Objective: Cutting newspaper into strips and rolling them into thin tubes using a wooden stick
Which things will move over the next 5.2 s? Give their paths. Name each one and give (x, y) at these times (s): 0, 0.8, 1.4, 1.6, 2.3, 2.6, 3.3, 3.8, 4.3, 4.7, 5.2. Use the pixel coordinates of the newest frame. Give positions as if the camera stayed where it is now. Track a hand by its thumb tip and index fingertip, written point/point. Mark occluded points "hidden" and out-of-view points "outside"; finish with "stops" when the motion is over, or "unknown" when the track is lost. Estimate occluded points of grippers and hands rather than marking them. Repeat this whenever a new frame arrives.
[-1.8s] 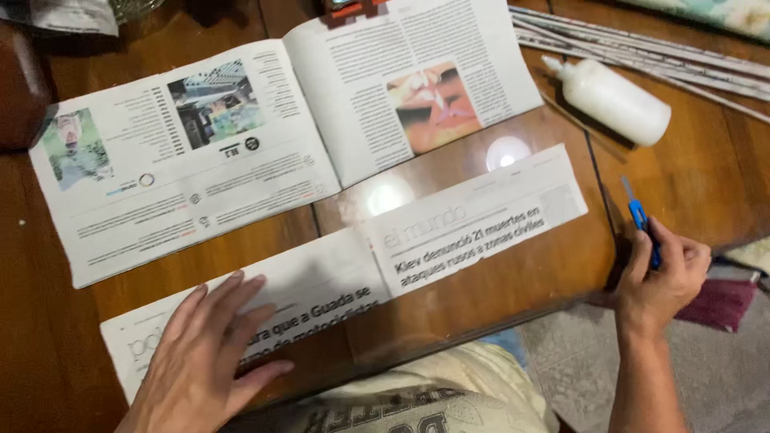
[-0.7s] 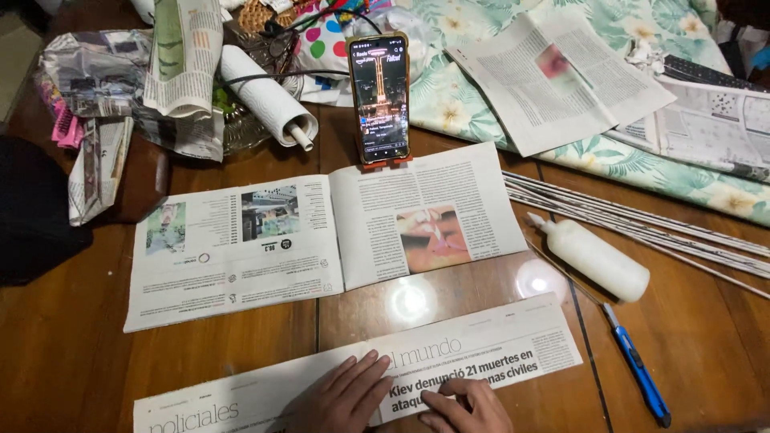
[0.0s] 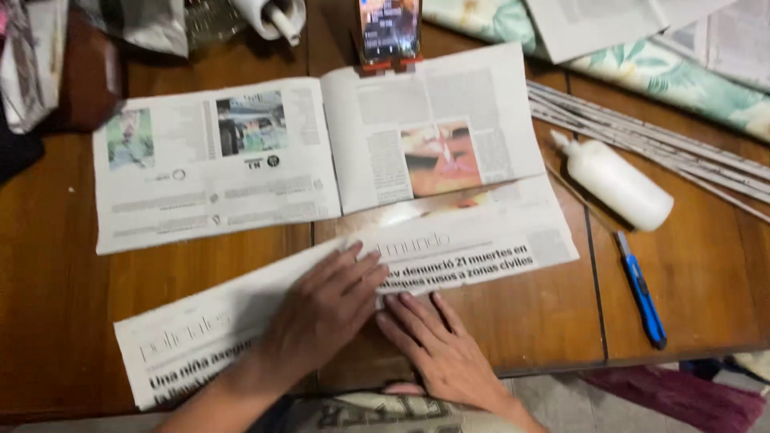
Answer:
newspaper strip with bold headlines: (355, 277) (347, 277) (347, 277) (347, 277) (347, 277) (347, 277) (347, 277) (347, 277) (622, 142) (189, 120) (339, 97)
newspaper strip with blue photo: (556, 247) (380, 337) (453, 237) (479, 237) (470, 272) (460, 275) (411, 268) (392, 268) (383, 163) (354, 69) (339, 59)
wide newspaper sheet with photos: (331, 148) (331, 148) (331, 148) (331, 148) (331, 148) (331, 148) (331, 148) (331, 148) (347, 94) (371, 149) (357, 228)
left hand: (375, 292)/(387, 269) (306, 339)/(321, 289) (411, 353)/(388, 237) (442, 339)/(433, 288) (369, 366)/(389, 310) (277, 316)/(289, 293) (198, 264)/(177, 246) (338, 217)/(367, 187) (323, 132)/(340, 99) (373, 248)/(397, 228) (369, 305)/(387, 260)
right hand: (381, 392)/(381, 316) (387, 370)/(390, 364) (472, 254)/(481, 215) (495, 240)/(514, 204) (604, 206)/(608, 178) (651, 238)/(669, 224) (603, 268)/(634, 250) (390, 343)/(378, 290) (377, 247)/(366, 195) (344, 131)/(334, 102) (460, 88)/(461, 53)

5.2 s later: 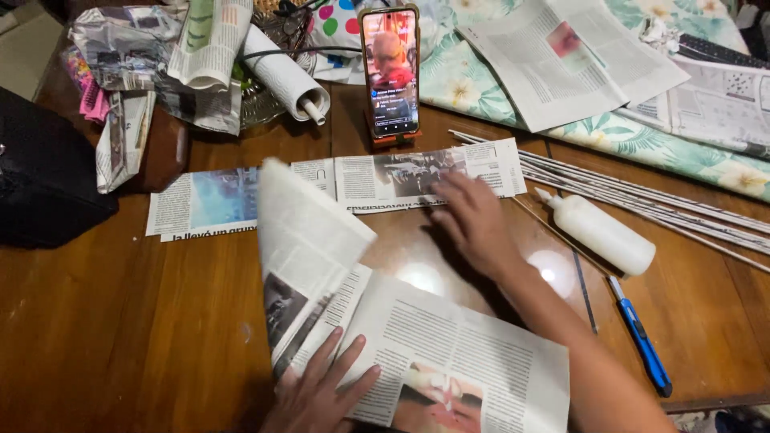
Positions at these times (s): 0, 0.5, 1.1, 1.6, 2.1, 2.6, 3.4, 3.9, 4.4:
wide newspaper sheet with photos: (349, 331) (331, 345) (351, 313) (357, 313) (358, 312) (361, 321) (380, 319) (371, 314) (376, 320)
left hand: (356, 416)/(374, 370) (310, 385)/(322, 353) (337, 386)/(353, 333) (186, 380)/(205, 350) (136, 357)/(140, 351) (153, 323)/(139, 324) (170, 310)/(157, 310) (159, 301)/(155, 314) (164, 298)/(146, 312)
right hand: (435, 214)/(434, 186) (407, 138)/(400, 105) (412, 396)/(380, 333) (521, 361)/(496, 342) (561, 321)/(558, 328) (551, 298)/(555, 307) unknown

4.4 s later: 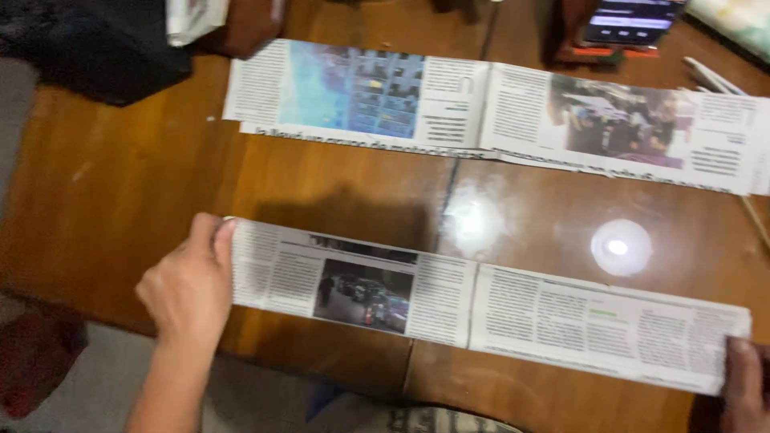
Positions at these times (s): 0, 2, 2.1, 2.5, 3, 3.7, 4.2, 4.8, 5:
wide newspaper sheet with photos: (473, 306) (498, 307) (501, 307) (494, 305) (488, 302) (479, 303) (479, 301) (477, 301) (473, 305)
right hand: (740, 341)/(727, 353) outside outside (761, 344)/(766, 319) (648, 337)/(716, 308) (613, 340)/(606, 298) (539, 351)/(612, 281) (546, 343)/(545, 291) (526, 347)/(531, 286)

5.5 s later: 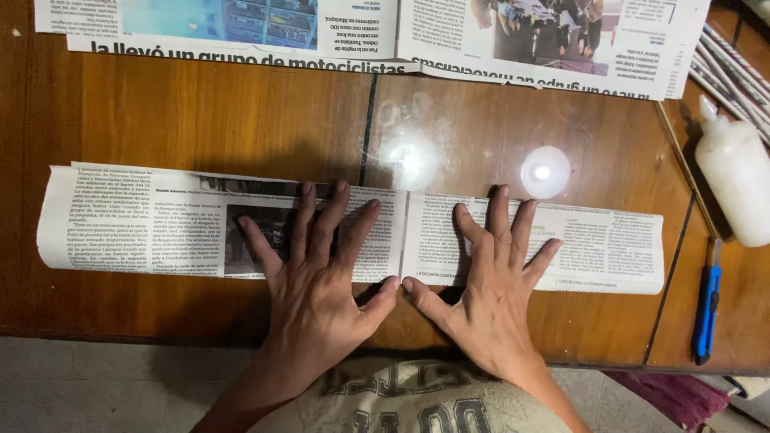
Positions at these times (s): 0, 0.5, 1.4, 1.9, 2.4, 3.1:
wide newspaper sheet with photos: (404, 237) (405, 235) (393, 236) (387, 238) (393, 236) (423, 239)
left hand: (395, 281)/(376, 205) (347, 278)/(336, 211) unknown
right hand: (409, 285)/(461, 207) (451, 285)/(508, 205) (603, 290)/(683, 233) (624, 293)/(711, 245) (640, 294)/(693, 250) (669, 304)/(680, 260)

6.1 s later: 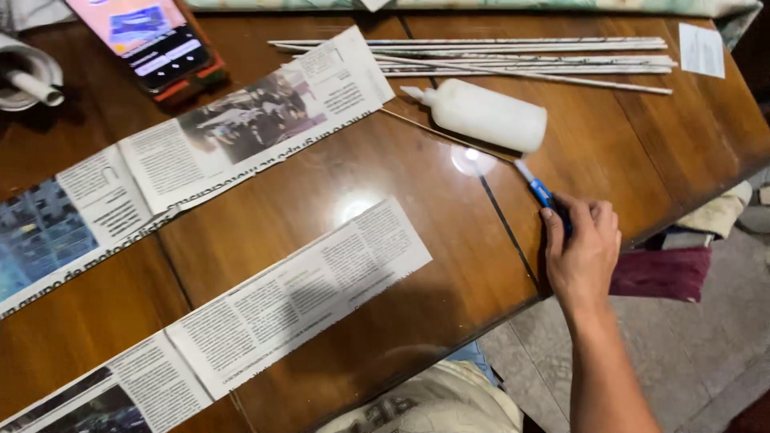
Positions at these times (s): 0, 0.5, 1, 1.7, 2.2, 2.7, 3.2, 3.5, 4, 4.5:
blue utility knife: (543, 196) (502, 226) (491, 231) (491, 231) (491, 231) (489, 226) (483, 230) (476, 234) (472, 242) (430, 271)
right hand: (548, 210)/(559, 197) (509, 242)/(506, 222) (507, 251)/(493, 229) (505, 250)/(491, 228) (504, 248)/(491, 229) (503, 243)/(491, 223) (501, 245)/(484, 226) (492, 247)/(476, 230) (490, 251)/(474, 236) (452, 284)/(435, 267)

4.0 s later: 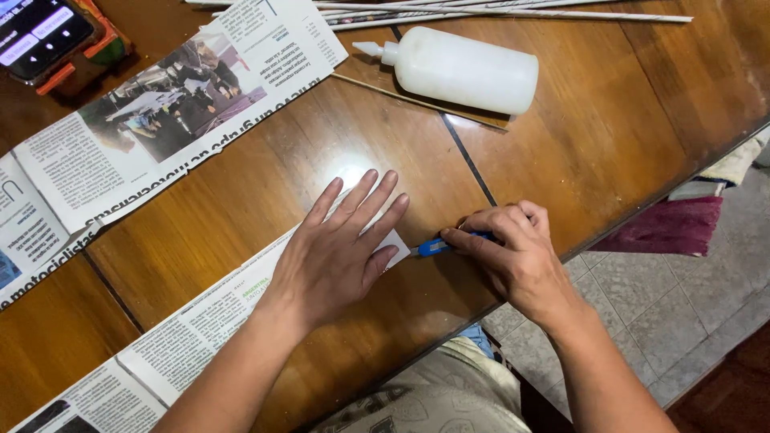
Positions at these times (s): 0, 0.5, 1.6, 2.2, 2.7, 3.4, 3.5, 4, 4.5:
blue utility knife: (438, 245) (391, 285) (353, 317) (323, 348) (304, 365) (301, 370) (300, 372) (268, 395) outside
wide newspaper sheet with photos: (147, 386) (146, 381) (203, 350) (243, 325) (297, 294) (318, 286) (323, 282) (311, 283) (302, 290)
left hand: (396, 248)/(405, 203) (392, 245)/(402, 202) (195, 392)/(222, 355) (243, 358)/(256, 335) (311, 317)/(325, 287) (202, 418)/(231, 385) (209, 426)/(237, 382) (196, 420)/(213, 392) (203, 413)/(220, 385)
right hand: (465, 247)/(445, 230) (420, 290)/(399, 272) (369, 320)/(356, 309) (343, 354)/(325, 339) (329, 367)/(305, 356) (324, 371)/(301, 359) (322, 374)/(300, 361) (292, 396)/(267, 386) outside

